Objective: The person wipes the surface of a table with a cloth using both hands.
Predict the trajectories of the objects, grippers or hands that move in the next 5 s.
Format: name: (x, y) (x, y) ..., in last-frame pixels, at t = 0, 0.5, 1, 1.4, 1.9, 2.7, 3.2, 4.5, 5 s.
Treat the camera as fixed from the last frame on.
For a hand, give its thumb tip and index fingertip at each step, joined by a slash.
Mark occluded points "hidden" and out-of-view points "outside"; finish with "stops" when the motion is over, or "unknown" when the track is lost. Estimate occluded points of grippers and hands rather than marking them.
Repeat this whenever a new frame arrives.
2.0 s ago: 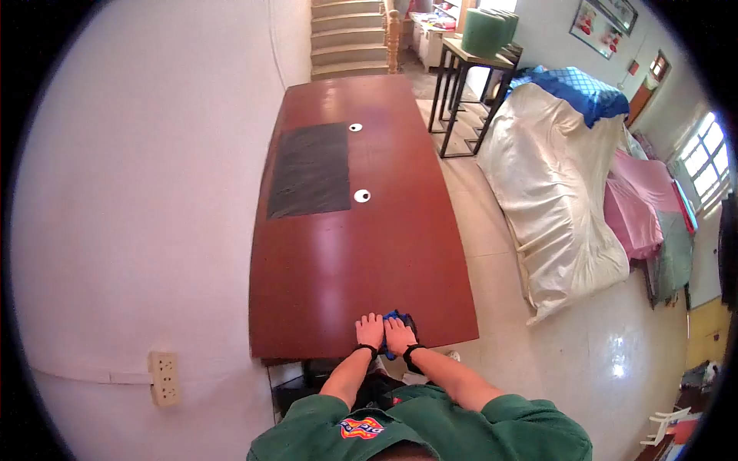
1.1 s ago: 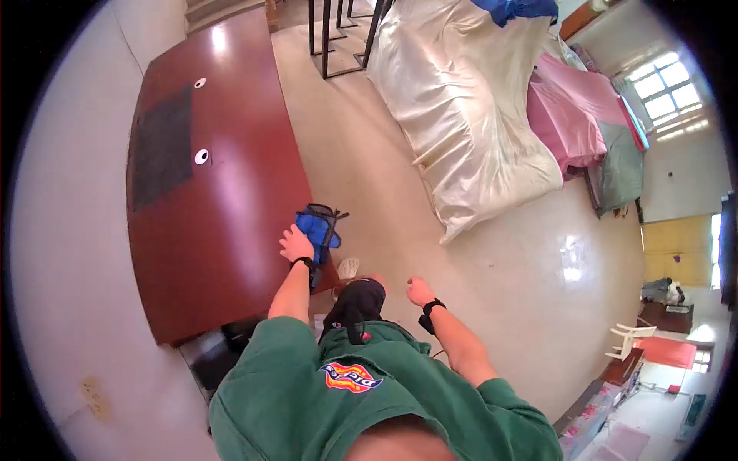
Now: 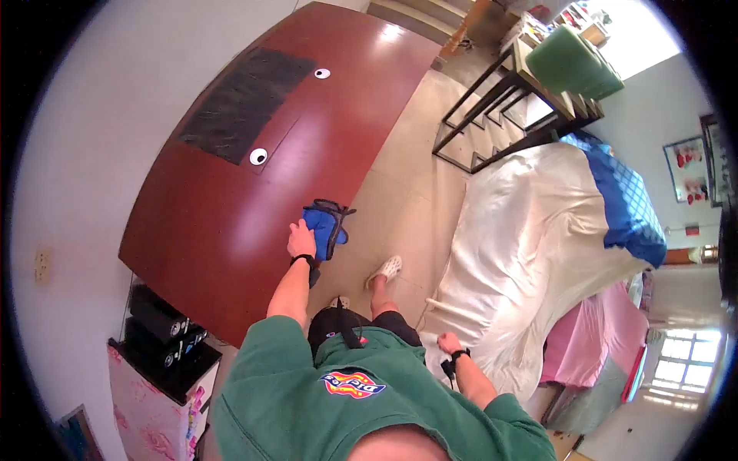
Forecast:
blue cloth with dark trim: (324, 227) (341, 163) (343, 154) (373, 105) (389, 86) (397, 78) (398, 88) (348, 89) (389, 110)
left hand: (311, 230)/(302, 223) (349, 178)/(335, 163) (355, 180)/(347, 167) (378, 126)/(373, 117) (392, 98)/(388, 91) (403, 85)/(394, 81) (405, 97)/(395, 95) (344, 87)/(340, 87) (387, 110)/(382, 110)
right hand: (437, 339)/(439, 341) (458, 222)/(457, 222) (401, 148)/(395, 147) (410, 110)/(403, 106) (405, 86)/(399, 81) (407, 80)/(396, 76) (406, 91)/(393, 83) (343, 89)/(343, 86) (387, 110)/(386, 107)

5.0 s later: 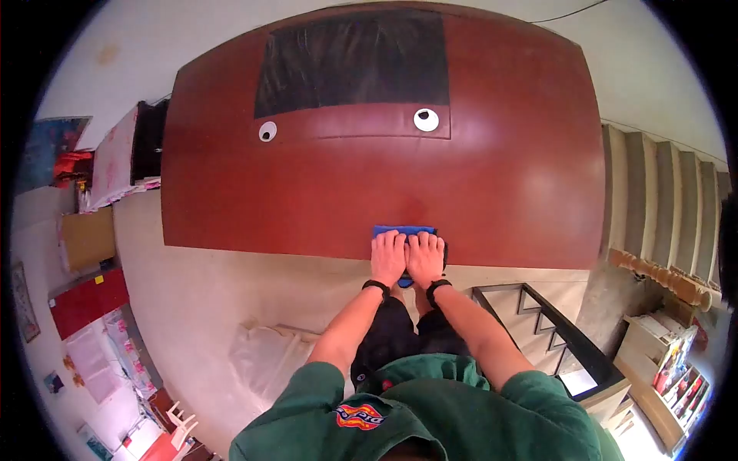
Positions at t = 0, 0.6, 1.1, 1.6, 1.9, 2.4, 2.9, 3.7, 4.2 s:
blue cloth with dark trim: (407, 248) (408, 194) (405, 168) (392, 200) (371, 228) (370, 220) (366, 164) (366, 163) (362, 170)
left hand: (405, 245)/(402, 237) (404, 183)/(403, 178) (402, 162)/(400, 156) (390, 195)/(387, 191) (369, 226)/(368, 219) (366, 213)/(365, 209) (363, 156)/(362, 151) (363, 154)/(362, 149) (359, 161)/(357, 154)
right hand: (406, 245)/(412, 240) (407, 184)/(413, 180) (404, 160)/(410, 158) (392, 193)/(401, 191) (372, 224)/(379, 223) (370, 215)/(375, 213) (366, 158)/(371, 155) (366, 156)/(371, 153) (362, 161)/(368, 159)

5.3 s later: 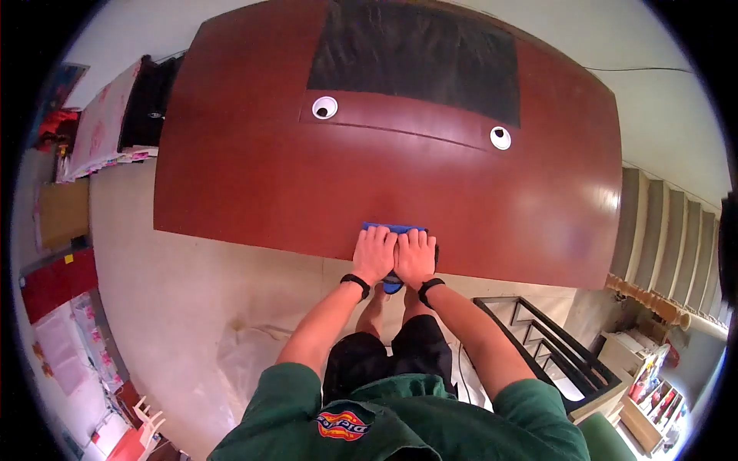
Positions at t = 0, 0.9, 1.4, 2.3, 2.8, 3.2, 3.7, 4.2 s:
blue cloth with dark trim: (397, 250) (392, 167) (390, 134) (386, 149) (354, 223) (348, 231) (350, 177) (354, 144)
left hand: (393, 243)/(392, 239) (388, 158)/(387, 151) (384, 127)/(386, 117) (384, 156)/(382, 130) (349, 235)/(348, 207) (342, 243)/(342, 215) (345, 185)/(345, 160) (351, 150)/(351, 127)
right hand: (396, 244)/(401, 242) (393, 159)/(397, 155) (391, 127)/(395, 124) (389, 156)/(393, 135) (355, 234)/(363, 209) (349, 242)/(355, 218) (351, 185)/(354, 161) (356, 151)/(359, 128)

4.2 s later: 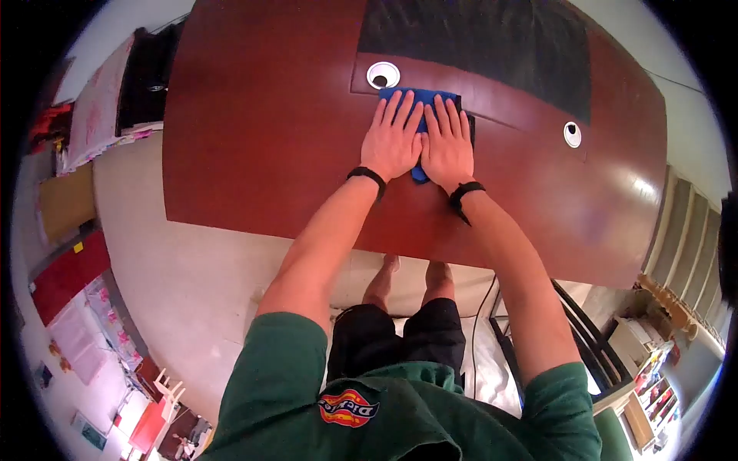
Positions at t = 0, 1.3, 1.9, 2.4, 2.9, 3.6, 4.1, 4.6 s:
blue cloth with dark trim: (423, 124) (408, 226) (409, 171) (410, 127) (410, 127) (418, 200) (447, 205) (477, 148)
left hand: (419, 133)/(419, 104) (401, 239)/(401, 210) (403, 179)/(404, 148) (406, 137)/(405, 106) (405, 135)/(405, 105) (414, 208)/(413, 178) (441, 215)/(445, 184) (472, 156)/(476, 127)
right hand: (425, 133)/(428, 106) (408, 237)/(414, 209) (409, 180)/(413, 150) (413, 138)/(414, 109) (411, 136)/(412, 107) (420, 208)/(426, 180) (449, 217)/(457, 190) (479, 158)/(485, 131)

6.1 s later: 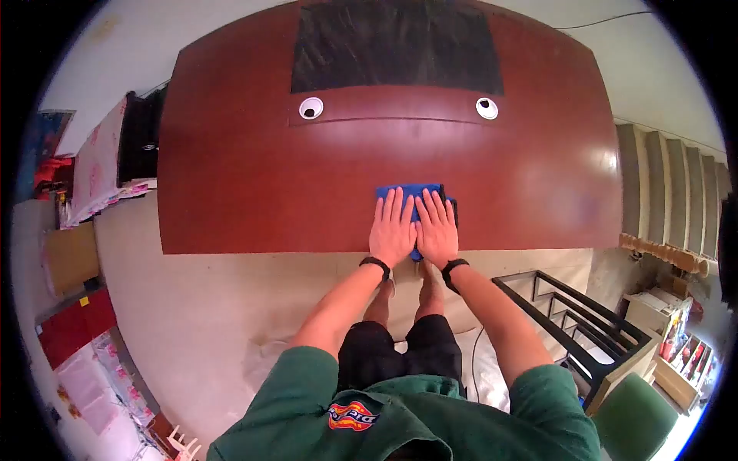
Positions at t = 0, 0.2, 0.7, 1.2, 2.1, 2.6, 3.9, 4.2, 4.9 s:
blue cloth with dark trim: (415, 214) (420, 220) (441, 174) (449, 145) (464, 218) (480, 187) (491, 222) (495, 222) (519, 152)
left hand: (414, 224)/(408, 197) (418, 229)/(414, 203) (441, 182)/(436, 156) (449, 152)/(445, 128) (461, 228)/(460, 200) (478, 195)/(477, 169) (490, 231)/(489, 205) (493, 229)/(492, 204) (517, 161)/(513, 136)
right hand: (419, 222)/(420, 197) (423, 229)/(425, 205) (445, 181)/(444, 158) (453, 153)/(452, 129) unknown

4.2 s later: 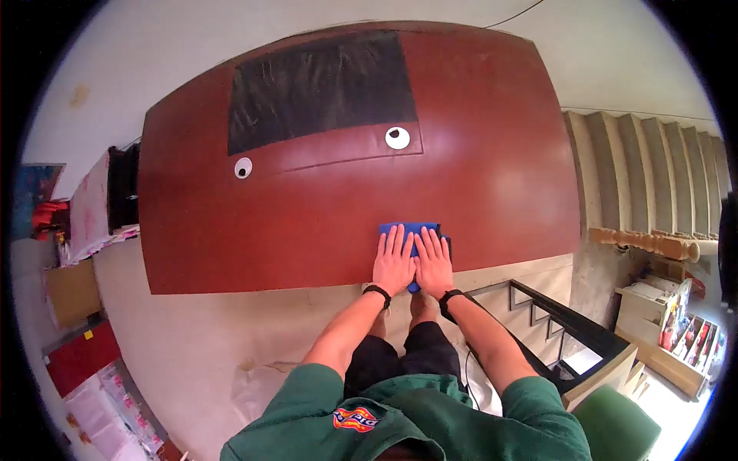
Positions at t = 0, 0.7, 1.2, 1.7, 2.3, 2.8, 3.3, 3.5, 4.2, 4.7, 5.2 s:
blue cloth with dark trim: (414, 250) (437, 175) (438, 177) (438, 245) (394, 247) (326, 254) (287, 260) (275, 251) (196, 262) (171, 270) (157, 261)
left hand: (414, 257)/(409, 233) (435, 184)/(429, 159) unknown
right hand: (417, 257)/(418, 234) (440, 182)/(436, 159) (440, 184)/(439, 161) (441, 256)/(442, 230) (407, 258)/(396, 227) (345, 265)/(323, 236) (311, 268)/(294, 234) (289, 267)/(275, 233) (213, 269)/(202, 246) (178, 281)/(170, 261) (163, 268)/(156, 253)

